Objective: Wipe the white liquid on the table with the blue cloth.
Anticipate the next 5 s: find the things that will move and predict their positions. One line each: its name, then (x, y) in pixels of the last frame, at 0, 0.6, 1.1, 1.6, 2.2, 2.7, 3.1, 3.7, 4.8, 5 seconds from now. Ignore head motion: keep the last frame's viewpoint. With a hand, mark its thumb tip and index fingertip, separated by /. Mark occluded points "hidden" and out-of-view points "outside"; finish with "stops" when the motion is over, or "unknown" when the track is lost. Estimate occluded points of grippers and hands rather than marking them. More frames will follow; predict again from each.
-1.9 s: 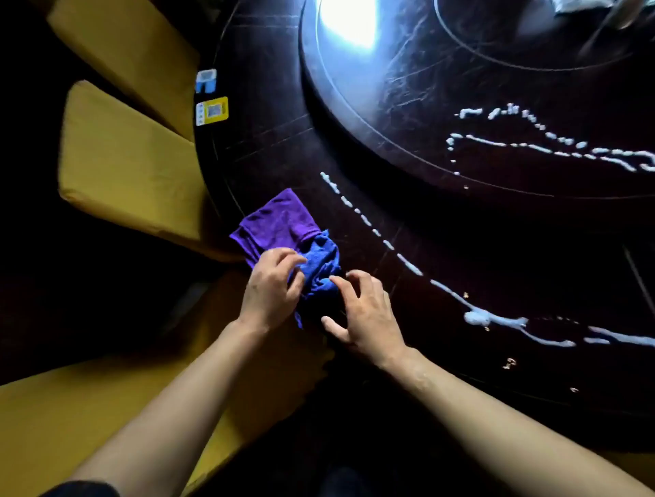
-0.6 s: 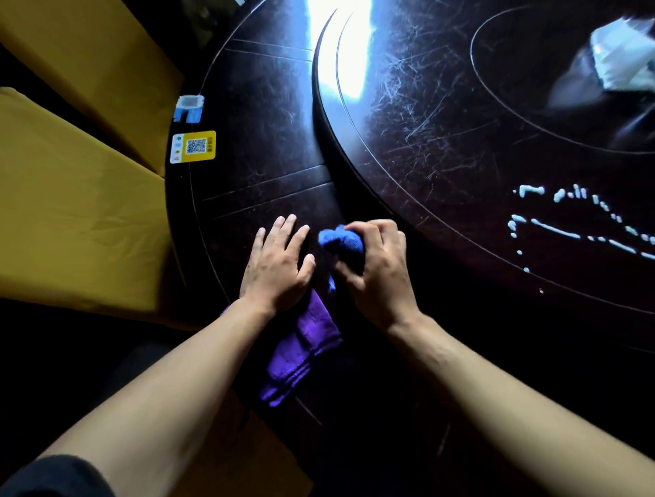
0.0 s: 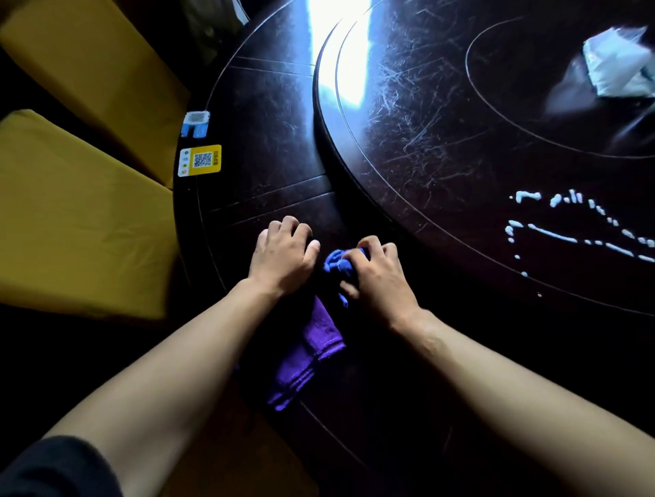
blue cloth: (343, 265) (367, 274) (404, 332) (416, 313) (465, 443) (420, 342) outside (506, 443) outside outside
left hand: (317, 242)/(308, 229) (353, 241)/(346, 212) (354, 240)/(347, 214) (394, 276)/(389, 252) (403, 281)/(389, 257) (399, 279)/(389, 255) (402, 280)/(391, 257) (446, 344)/(434, 312) (437, 344)/(437, 311) (447, 348)/(436, 312)
right hand: (343, 284)/(349, 259) (361, 293)/(366, 264) (397, 360)/(411, 327) (405, 329)/(422, 300) (455, 467)/(463, 425) (418, 355)/(417, 335) outside/(425, 488) (511, 465)/(497, 437) outside outside/(586, 478)

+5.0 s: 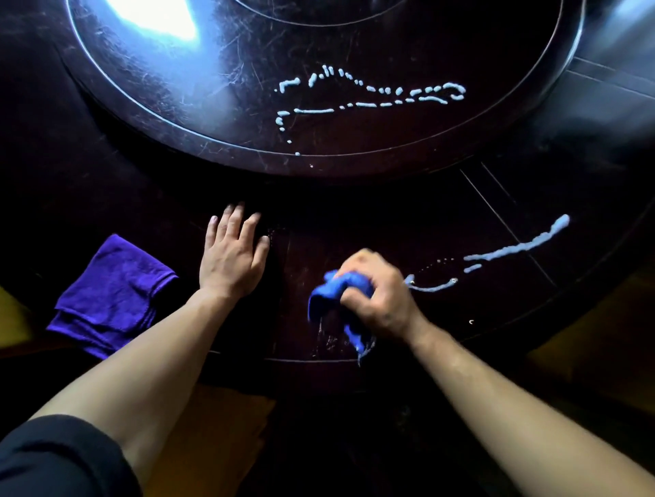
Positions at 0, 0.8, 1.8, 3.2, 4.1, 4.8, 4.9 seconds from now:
blue cloth: (340, 300) (354, 361) (597, 199) (498, 250) (395, 341) (596, 261) (594, 265)
left hand: (265, 241)/(254, 217) (335, 254)/(328, 228) (490, 208)/(483, 185) (386, 216)/(387, 199) (328, 261)/(322, 239) (325, 266)/(317, 239) (324, 266)/(316, 239)
right hand: (349, 284)/(341, 279) (361, 368)/(350, 356) (623, 186)/(619, 198) (507, 240)/(491, 241) (403, 331)/(394, 336) (622, 242)/(604, 231) (622, 246)/(603, 234)

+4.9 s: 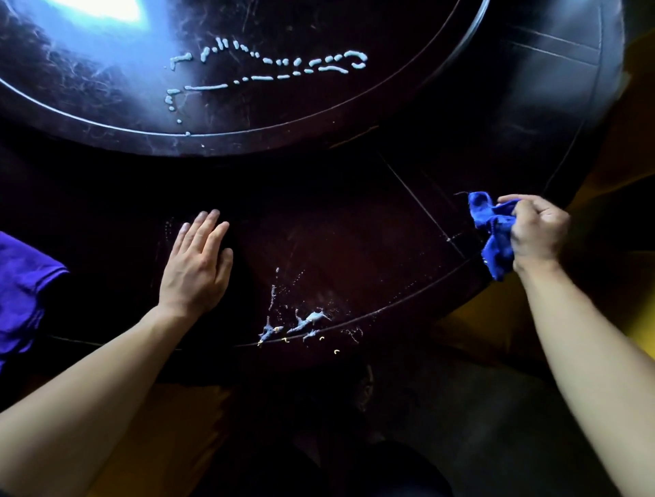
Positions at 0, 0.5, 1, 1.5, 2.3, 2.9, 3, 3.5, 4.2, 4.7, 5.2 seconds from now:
blue cloth: (494, 230) (351, 279) (408, 251) (389, 237) (331, 262) (269, 344) (274, 370) (298, 249) (276, 394) (170, 229) (167, 351)
left hand: (226, 249)/(220, 223) (228, 249)/(221, 222) (226, 249)/(221, 223) (226, 249)/(221, 222) (211, 244)/(209, 225) (201, 309)/(189, 280) (201, 308)/(190, 279) (198, 308)/(189, 279) (198, 309)/(190, 281) (120, 314)/(119, 287) (122, 314)/(115, 290)
right hand: (518, 208)/(500, 198) (360, 271)/(344, 274) (433, 230)/(412, 225) (400, 221)/(383, 224) (342, 230)/(322, 233) (276, 330)/(263, 335) (280, 356)/(267, 363) (305, 217)/(286, 217) (272, 367)/(254, 380) (169, 200)/(146, 207) (168, 332)/(158, 345)

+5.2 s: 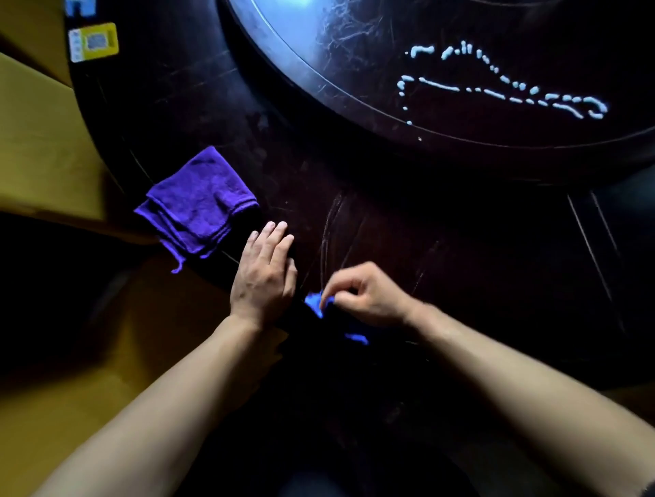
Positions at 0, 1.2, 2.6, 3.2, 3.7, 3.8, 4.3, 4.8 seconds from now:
blue cloth: (330, 313) (403, 382) (634, 97) (629, 89) (598, 80) (564, 75) (531, 67) (523, 65)
left hand: (287, 260)/(285, 236) (289, 253)/(283, 237) (496, 148)/(491, 133) (503, 145)/(494, 133) (498, 143)/(488, 133) (500, 143)/(490, 134) (397, 68)/(393, 59) (355, 70)/(336, 54)
right hand: (335, 296)/(323, 303) (415, 363)/(399, 369) outside (631, 92)/(644, 83) (591, 88)/(600, 81) (568, 84)/(575, 78) (531, 77)/(539, 70) (525, 72)/(534, 65)

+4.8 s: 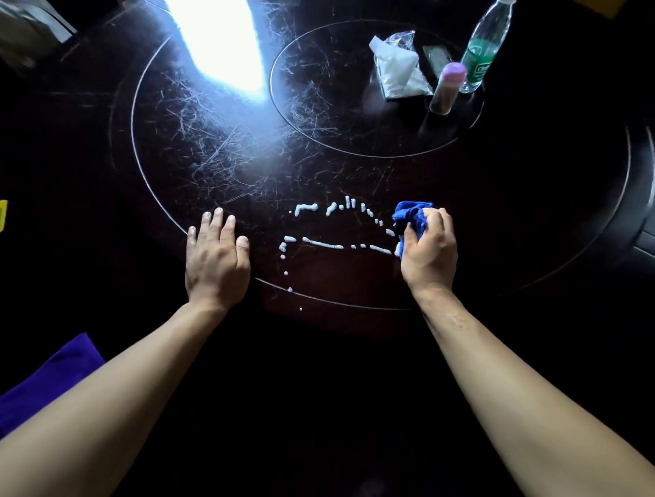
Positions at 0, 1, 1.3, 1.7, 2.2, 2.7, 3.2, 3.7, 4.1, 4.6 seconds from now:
blue cloth: (410, 220) (344, 261) (374, 183) (318, 197) (291, 277) (286, 201) (290, 268) (284, 309) (359, 242) (283, 283)
right hand: (414, 227)/(421, 220) (347, 259)/(343, 248) (374, 181)/(379, 175) (319, 207)/(313, 198) (290, 276)/(284, 268) (282, 208)/(280, 204) (288, 270)/(280, 258) (288, 308)/(279, 300) (364, 244)/(365, 234) (291, 297)/(289, 287)

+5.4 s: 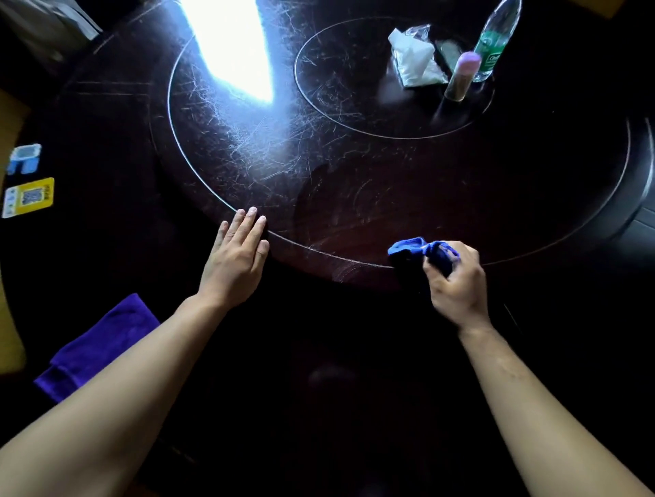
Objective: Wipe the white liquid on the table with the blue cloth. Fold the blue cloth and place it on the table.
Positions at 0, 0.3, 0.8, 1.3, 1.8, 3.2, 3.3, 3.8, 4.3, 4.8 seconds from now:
blue cloth: (421, 254) (377, 254) (298, 322) (393, 275) (322, 343) (277, 479) (265, 481) (232, 496) outside outside
left hand: (262, 242)/(260, 217) (266, 242)/(261, 215) (273, 245)/(267, 219) (274, 244)/(268, 217) (255, 325)/(248, 301) (248, 492)/(264, 483) (240, 495)/(254, 478) outside outside outside
right hand: (426, 257)/(429, 254) (376, 263)/(380, 255) (298, 328)/(295, 318) (381, 277)/(383, 273) (326, 348)/(326, 341) (278, 467)/(264, 466) (256, 478)/(244, 473) outside/(227, 490) outside outside

